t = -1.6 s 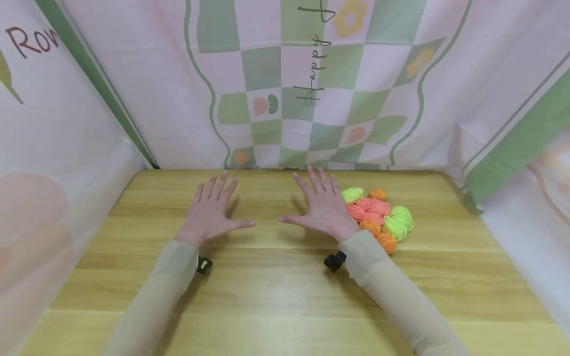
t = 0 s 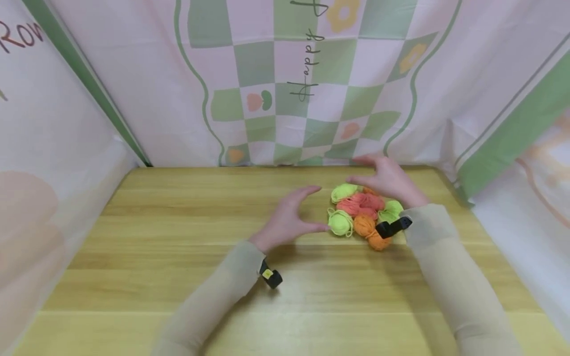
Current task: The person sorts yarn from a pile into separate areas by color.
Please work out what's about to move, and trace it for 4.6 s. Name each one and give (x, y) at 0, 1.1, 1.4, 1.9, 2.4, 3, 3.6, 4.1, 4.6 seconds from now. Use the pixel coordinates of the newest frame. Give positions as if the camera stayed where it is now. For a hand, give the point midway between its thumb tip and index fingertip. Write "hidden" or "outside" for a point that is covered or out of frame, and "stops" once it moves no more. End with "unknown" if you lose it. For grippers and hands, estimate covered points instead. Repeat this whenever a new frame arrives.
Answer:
small lime green yarn ball: (340, 222) (342, 224) (339, 223) (326, 209) (296, 188) (250, 178) (205, 189) (194, 200) (191, 204)
oval lime green yarn bundle: (345, 192) (345, 193) (344, 193) (343, 193) (343, 194) (340, 193) (336, 188) (329, 183) (318, 183)
left hand: (337, 207) (360, 226) (357, 224) (343, 210) (311, 189) (264, 178) (220, 189) (208, 199) (204, 204)
right hand: (361, 170) (355, 190) (356, 190) (355, 189) (354, 190) (353, 190) (350, 187) (343, 180) (333, 182)

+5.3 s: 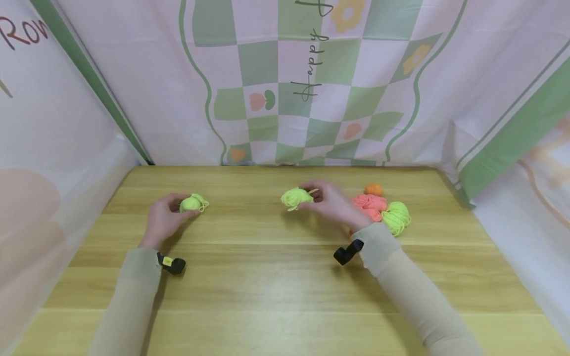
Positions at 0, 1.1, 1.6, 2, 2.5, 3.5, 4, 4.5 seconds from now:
oval lime green yarn bundle: (297, 199) (267, 222) (245, 226) (236, 223) (229, 214) (206, 204) stops
right hand: (311, 197) (281, 221) (261, 225) (252, 223) (246, 215) (224, 213) (229, 213) (251, 200)

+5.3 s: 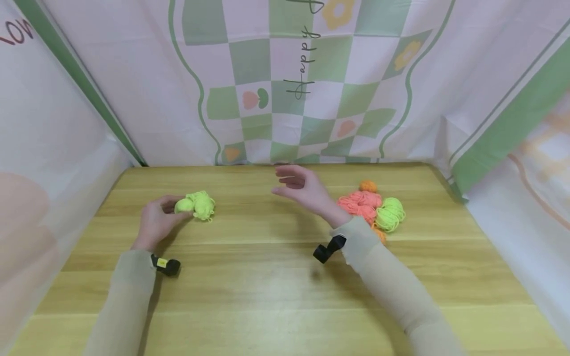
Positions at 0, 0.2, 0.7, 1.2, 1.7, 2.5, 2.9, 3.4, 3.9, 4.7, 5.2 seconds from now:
right hand: (287, 179) (301, 182) (328, 188) (362, 189) (405, 182) (415, 194) (409, 203) (404, 205) (401, 208) (409, 209) (413, 202)

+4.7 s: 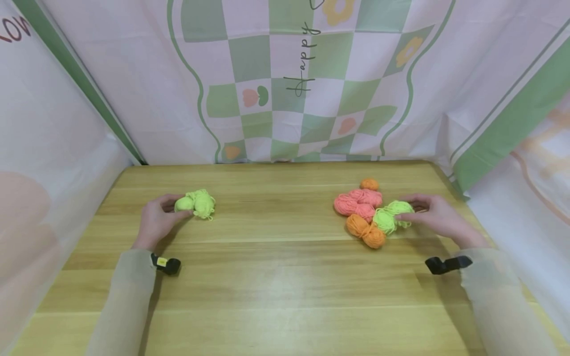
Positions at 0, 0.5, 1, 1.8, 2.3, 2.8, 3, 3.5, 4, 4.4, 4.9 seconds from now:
large lime green yarn skein: (393, 217) (397, 209) (395, 200) (378, 194) (360, 198) (341, 209) (331, 216) (311, 224) (290, 229) (277, 228) (257, 220)
right hand: (409, 208) (414, 200) (414, 191) (400, 187) (382, 190) (358, 201) (349, 208) (330, 217) (311, 222) (298, 221) (279, 212)

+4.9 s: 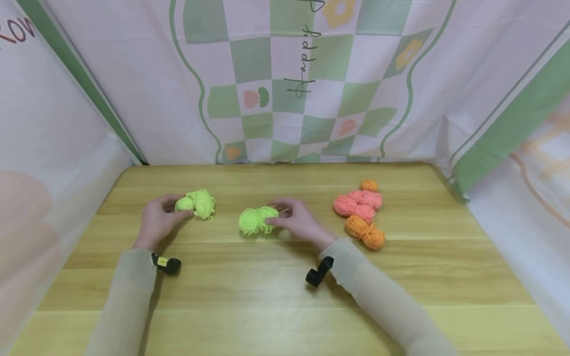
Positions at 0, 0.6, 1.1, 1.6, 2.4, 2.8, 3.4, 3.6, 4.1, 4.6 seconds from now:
large lime green yarn skein: (257, 221) (246, 205) (239, 194) (225, 200) stops
right hand: (279, 213) (267, 200) (261, 191) (245, 203) (247, 204) (262, 193) (292, 170) (308, 166) (350, 166) (383, 179)

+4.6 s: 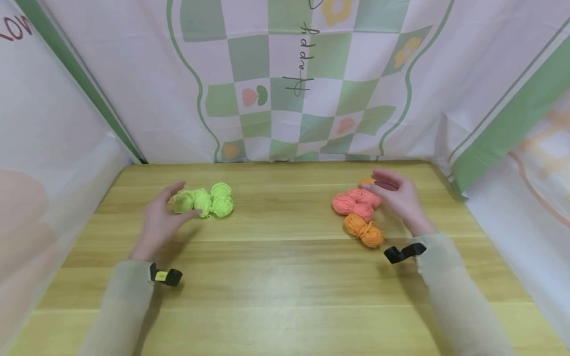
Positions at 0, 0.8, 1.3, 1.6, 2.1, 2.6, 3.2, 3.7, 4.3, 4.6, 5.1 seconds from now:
large orange yarn skein: (363, 230) (363, 230) (363, 230) (363, 230) (363, 230) (360, 234) (359, 234) (343, 212) (310, 187) (300, 179) (288, 170)
left hand: (205, 196) (286, 224) (325, 230) (354, 231) (374, 230) (375, 234) (371, 235) (356, 212) (327, 190) (315, 183) (303, 175)

